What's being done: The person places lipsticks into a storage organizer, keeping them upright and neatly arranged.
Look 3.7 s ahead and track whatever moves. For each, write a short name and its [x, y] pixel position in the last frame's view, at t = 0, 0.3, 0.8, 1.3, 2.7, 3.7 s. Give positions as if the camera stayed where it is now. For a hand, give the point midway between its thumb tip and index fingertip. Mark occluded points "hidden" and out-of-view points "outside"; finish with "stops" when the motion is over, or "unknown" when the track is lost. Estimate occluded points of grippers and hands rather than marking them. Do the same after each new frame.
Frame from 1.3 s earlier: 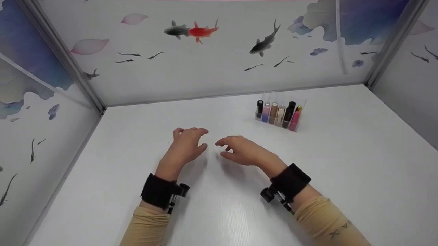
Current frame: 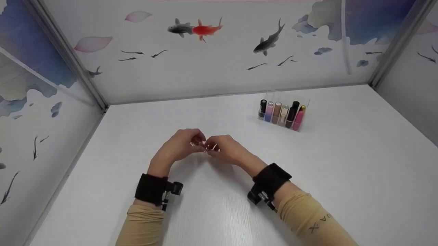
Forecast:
shiny rose-gold lipstick: [206, 146] [214, 140] [240, 119] [265, 101] [289, 99] [291, 105]
left hand: [208, 146] [218, 137] [238, 119] [266, 105] [287, 102] [289, 108]
right hand: [210, 151] [220, 144] [245, 121] [277, 95] [292, 93] [293, 101]

